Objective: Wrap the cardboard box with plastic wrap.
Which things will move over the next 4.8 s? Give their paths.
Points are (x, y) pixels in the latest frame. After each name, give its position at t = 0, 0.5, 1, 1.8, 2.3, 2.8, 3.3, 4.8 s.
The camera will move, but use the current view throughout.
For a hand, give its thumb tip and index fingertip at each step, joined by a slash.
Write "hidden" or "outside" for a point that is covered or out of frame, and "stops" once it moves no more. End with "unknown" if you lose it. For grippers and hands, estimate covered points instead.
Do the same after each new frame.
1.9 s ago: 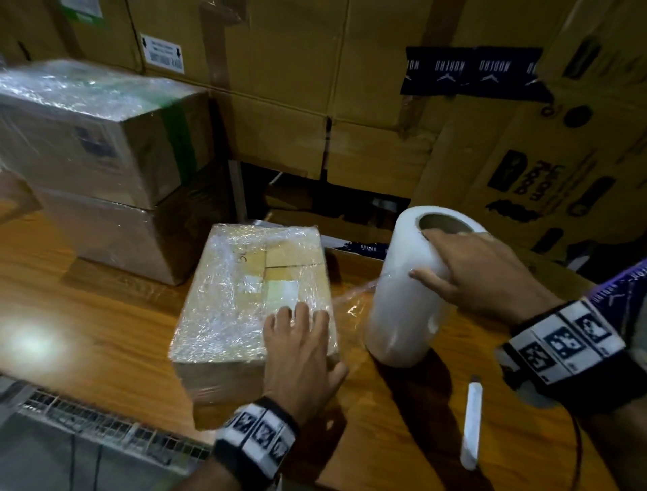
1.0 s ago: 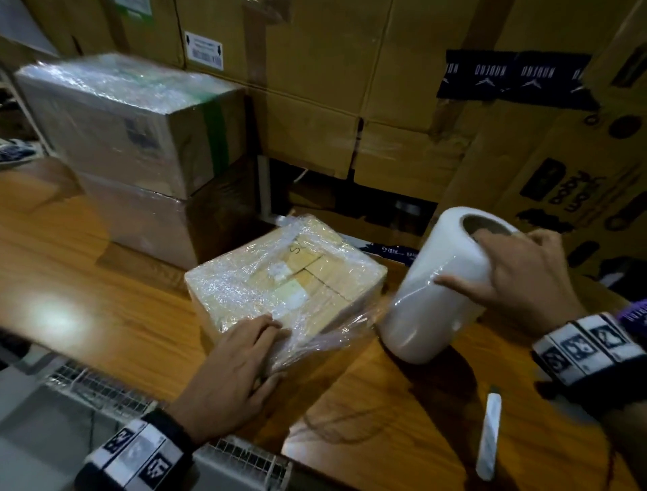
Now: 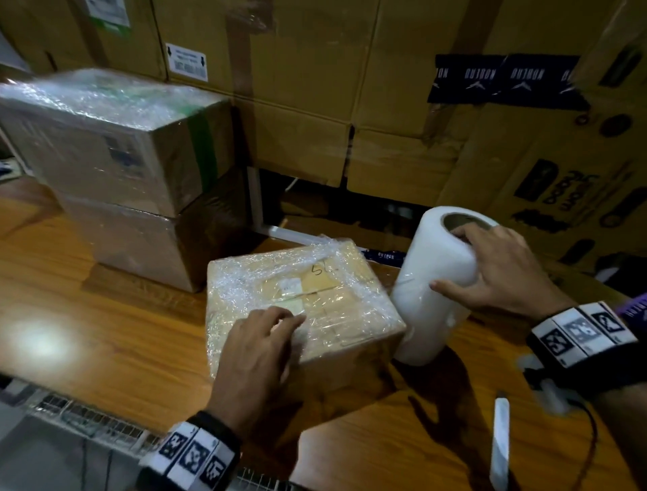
small plastic-wrapped cardboard box: (301, 316) (284, 316) (288, 312) (275, 305) (274, 314) (275, 323) (301, 334) (303, 318)
roll of plastic wrap: (437, 285) (437, 289) (445, 292) (440, 287) (441, 290) (446, 291) (442, 289) (448, 296)
left hand: (295, 338)/(297, 320) (277, 343)/(277, 337) (391, 350)/(351, 310) (391, 322)/(339, 301) (380, 385)/(333, 346) (331, 434)/(320, 365) (261, 425)/(283, 361) (360, 386)/(329, 338)
right hand: (431, 279)/(453, 239) (412, 270)/(457, 232) (431, 277)/(455, 247) (446, 277)/(448, 229) (445, 286)/(460, 248) (453, 288)/(468, 246) (433, 276)/(466, 257) (408, 270)/(459, 245)

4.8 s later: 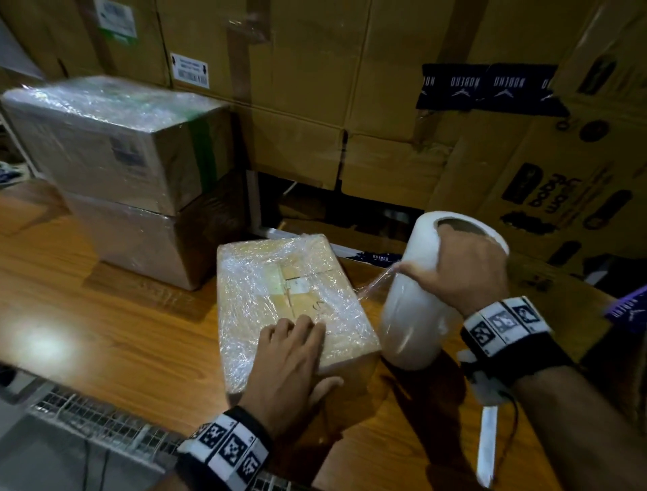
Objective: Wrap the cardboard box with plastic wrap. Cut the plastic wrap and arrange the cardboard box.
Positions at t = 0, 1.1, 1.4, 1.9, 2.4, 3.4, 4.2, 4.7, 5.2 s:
small plastic-wrapped cardboard box: (293, 312) (275, 322) (263, 318) (285, 309) (285, 317) (305, 311) (273, 312) (259, 308) (251, 307)
roll of plastic wrap: (433, 292) (438, 292) (442, 294) (441, 299) (443, 294) (452, 290) (470, 304) (466, 304) (486, 315)
left hand: (346, 378)/(318, 332) (372, 373)/(340, 347) (334, 399)/(319, 364) (296, 398)/(299, 339) (263, 401)/(276, 348) (284, 338)/(283, 321) (274, 349)/(287, 327) (317, 314)/(287, 310) (370, 340)/(356, 325)
right hand: (394, 266)/(443, 244) (427, 284)/(447, 244) (402, 276)/(443, 235) (414, 288)/(451, 242) (427, 278)/(467, 249) (422, 274)/(466, 250) (447, 285)/(488, 282) (420, 271)/(471, 248) (475, 434)/(506, 434)

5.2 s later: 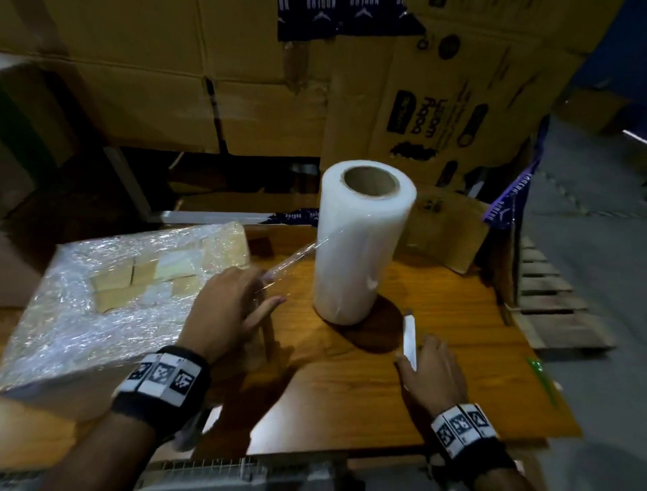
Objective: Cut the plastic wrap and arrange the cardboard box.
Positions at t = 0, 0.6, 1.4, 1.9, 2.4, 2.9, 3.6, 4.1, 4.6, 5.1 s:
small plastic-wrapped cardboard box: (131, 309) (101, 318) (96, 319) (97, 317) (100, 315) (99, 314) (101, 315) (95, 315) stops
white box cutter: (409, 346) (391, 368) (302, 261) (292, 279) (298, 330) (309, 299) (293, 291) (300, 338) (279, 284) (295, 318)
left hand: (281, 302)/(265, 292) (246, 282)/(245, 285) (247, 234)/(252, 247) (249, 239)/(250, 257) (244, 239)/(247, 253) (237, 236)/(244, 249) (239, 240)/(243, 260) (242, 250)/(241, 261) (229, 246)/(232, 263) (234, 250)/(234, 267)
right hand: (398, 351)/(422, 342) (385, 377)/(387, 382) (304, 279)/(301, 273) (290, 301)/(290, 294) (296, 348)/(303, 337) (300, 322)/(300, 319) (290, 316)/(293, 304) (296, 349)/(304, 339) (276, 306)/(280, 302) (293, 337)/(301, 338)

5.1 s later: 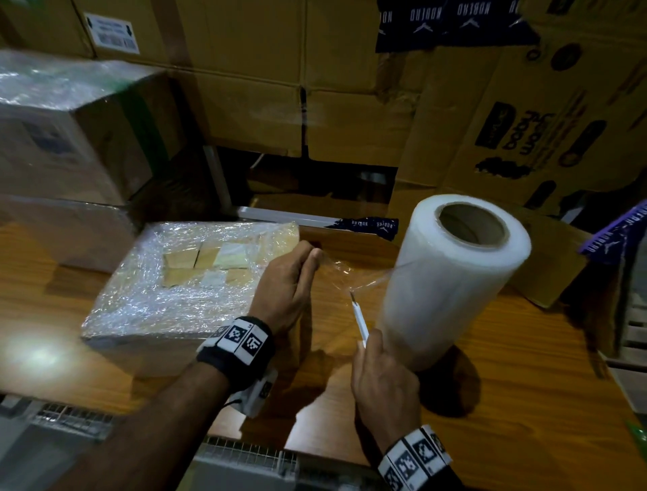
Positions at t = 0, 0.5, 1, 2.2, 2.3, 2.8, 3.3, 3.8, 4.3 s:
small plastic-wrapped cardboard box: (194, 294) (192, 296) (180, 298) (176, 303) (177, 302) (178, 305) stops
white box cutter: (362, 326) (369, 341) (350, 314) (345, 361) (343, 362) (351, 389) (346, 375) (347, 360) (353, 387)
left hand: (315, 251)/(312, 268) (310, 249)/(312, 266) (292, 266)/(299, 280) (311, 313)/(301, 309) (305, 305)/(297, 307) (305, 301)/(295, 305) (299, 288)/(289, 302) (301, 287)/(290, 313) (300, 288)/(293, 316)
right hand: (356, 345)/(364, 347) (358, 364)/(366, 365) (344, 340)/(351, 338) (337, 386)/(347, 379) (335, 388)/(346, 377) (354, 405)/(358, 387) (344, 396)/(350, 387) (345, 377)/(356, 357) (351, 403)/(356, 391)

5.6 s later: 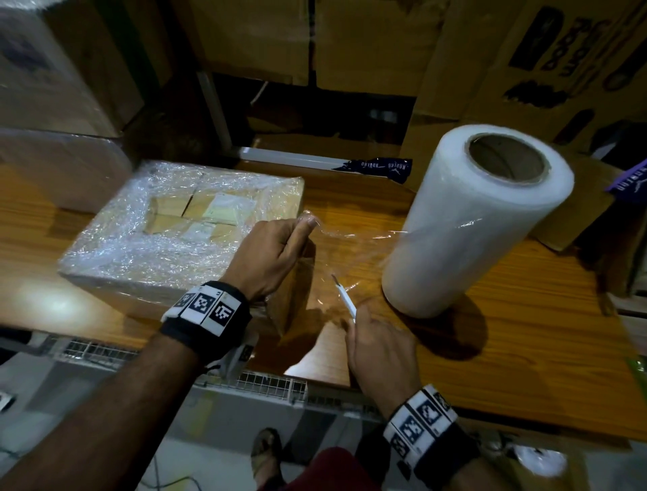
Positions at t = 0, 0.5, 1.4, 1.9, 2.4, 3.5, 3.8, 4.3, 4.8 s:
small plastic-wrapped cardboard box: (186, 241) (186, 241) (185, 243) (192, 245) (228, 237) (238, 223) (225, 227) (232, 219) (263, 220)
roll of plastic wrap: (471, 221) (471, 221) (471, 221) (498, 214) (514, 211) (523, 206) stops
white box cutter: (348, 303) (368, 320) (407, 353) stops
left hand: (313, 219)/(300, 256) (315, 221)/(297, 255) (328, 301)/(270, 215) (278, 324)/(261, 253) (286, 322)/(283, 254) (284, 295)/(200, 230) (275, 320)/(202, 306) (278, 306)/(244, 306) (288, 317)/(247, 298)
right hand: (345, 323)/(352, 316) (368, 333)/(374, 326) (464, 269)/(530, 205) (488, 234)/(533, 175) (531, 225)/(566, 179) (355, 295)/(338, 242) (262, 270)/(271, 251) (281, 240)/(299, 200) (316, 255)/(336, 223)

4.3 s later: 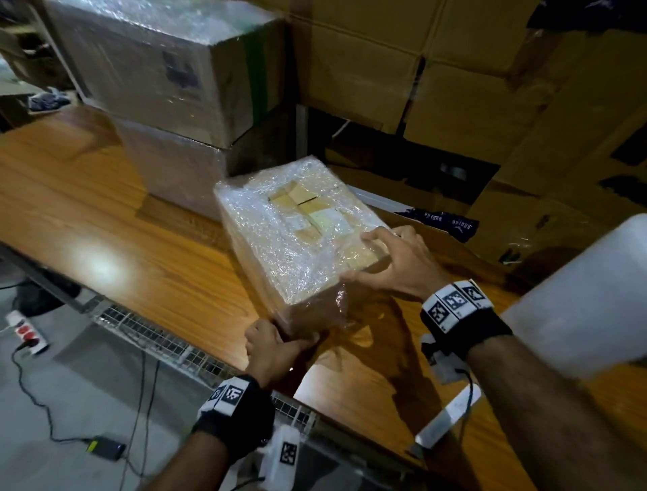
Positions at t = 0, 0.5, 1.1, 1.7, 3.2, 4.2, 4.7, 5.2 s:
small plastic-wrapped cardboard box: (301, 243) (330, 251) (367, 240) (388, 257) (381, 253) (406, 260) (408, 241) (411, 240)
left hand: (322, 336)/(286, 326) (330, 351)/(291, 318) (338, 293)/(284, 238) (338, 306)/(317, 303) (332, 301)/(322, 297) (349, 297)/(340, 255) (385, 138)/(394, 134) (393, 135)/(396, 139)
right hand: (347, 277)/(366, 240) (378, 300)/(400, 271) (427, 300)/(428, 298) (419, 353)/(433, 331) (421, 350)/(435, 341) (446, 299)/(458, 265) (450, 278)/(521, 226) (404, 323)/(395, 267)

